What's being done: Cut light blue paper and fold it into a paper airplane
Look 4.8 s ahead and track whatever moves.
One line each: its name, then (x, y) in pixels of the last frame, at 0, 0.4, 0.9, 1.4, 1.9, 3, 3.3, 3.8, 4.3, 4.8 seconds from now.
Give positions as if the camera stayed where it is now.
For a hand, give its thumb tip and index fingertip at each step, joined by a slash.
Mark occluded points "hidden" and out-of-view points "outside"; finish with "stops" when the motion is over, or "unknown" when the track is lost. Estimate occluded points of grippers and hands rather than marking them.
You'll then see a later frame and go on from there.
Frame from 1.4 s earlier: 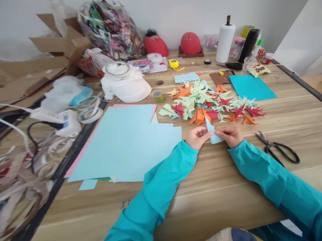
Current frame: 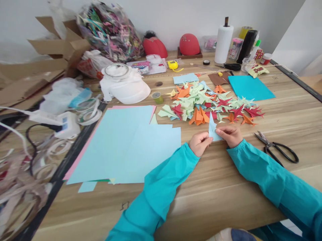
light blue paper airplane: (213, 131) (215, 139) (217, 149) (219, 141) (219, 142) (217, 151) stops
left hand: (215, 137)/(209, 145) (216, 136)/(212, 146) (221, 145)/(216, 151) (215, 142)/(213, 149) (215, 137)/(210, 142) (218, 137)/(211, 142) (216, 135)/(213, 141) (217, 134)/(212, 140) (214, 133)/(212, 139) (216, 135)/(210, 142)
right hand: (216, 131)/(215, 131) (213, 135)/(218, 141) (211, 141)/(216, 144) (217, 128)/(220, 137) (215, 132)/(220, 139) (208, 146)/(221, 147) (208, 145)/(221, 147) (209, 144)/(218, 147) (209, 143)/(217, 146) (210, 140)/(218, 147)

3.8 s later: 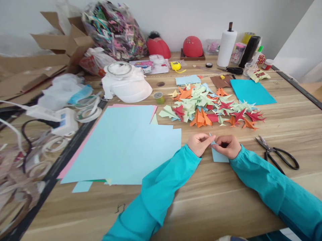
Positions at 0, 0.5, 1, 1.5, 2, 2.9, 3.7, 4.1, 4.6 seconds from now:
right hand: (210, 147)/(219, 150) (210, 146)/(218, 150) (211, 144)/(219, 151) (212, 143)/(222, 150) (211, 145)/(222, 151) (213, 140)/(221, 147) stops

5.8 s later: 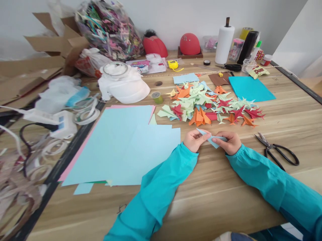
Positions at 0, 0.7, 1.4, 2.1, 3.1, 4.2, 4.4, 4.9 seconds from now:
left hand: (212, 135)/(210, 134) (214, 137)/(210, 137) (212, 136)/(208, 132) (213, 138)/(208, 135) (211, 134)/(209, 132) (210, 132)/(207, 128) (212, 135)/(209, 132) (217, 140)/(213, 136)

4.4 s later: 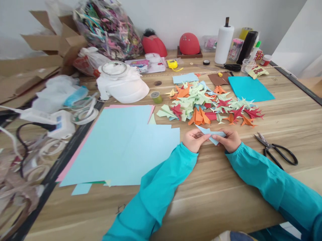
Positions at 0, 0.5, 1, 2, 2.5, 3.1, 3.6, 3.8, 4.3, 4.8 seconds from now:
light blue paper airplane: (211, 135) (209, 133) (210, 132) (215, 134) (216, 135) (220, 137) (218, 135) stops
left hand: (212, 135)/(208, 131) (217, 140)/(212, 136) (220, 143)/(213, 133) (212, 138)/(202, 135) (215, 143)/(210, 140) (216, 142)/(213, 138) (214, 140)/(210, 135) stops
right hand: (211, 136)/(214, 138) (213, 134)/(214, 137) (213, 134)/(215, 137) (217, 135)/(219, 134) (213, 146)/(219, 124) (215, 141)/(214, 138) (213, 139)/(212, 135) stops

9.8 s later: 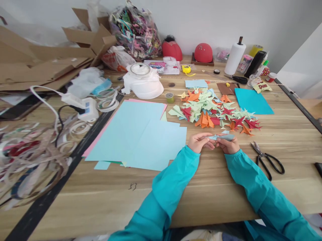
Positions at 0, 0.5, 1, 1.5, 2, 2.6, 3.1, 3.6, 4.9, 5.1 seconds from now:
light blue paper airplane: (220, 137) (220, 137) (220, 137) (221, 137) (221, 138) (219, 139) (218, 139) (220, 138) (213, 133) (215, 135)
right hand: (217, 140)/(218, 136) (218, 139)/(217, 136) (218, 140)/(218, 136) (218, 140)/(218, 136) (218, 140)/(218, 137) (215, 142)/(215, 138) (216, 142)/(216, 139) (216, 143)/(216, 141) (225, 136)/(224, 126) (218, 139)/(226, 122)

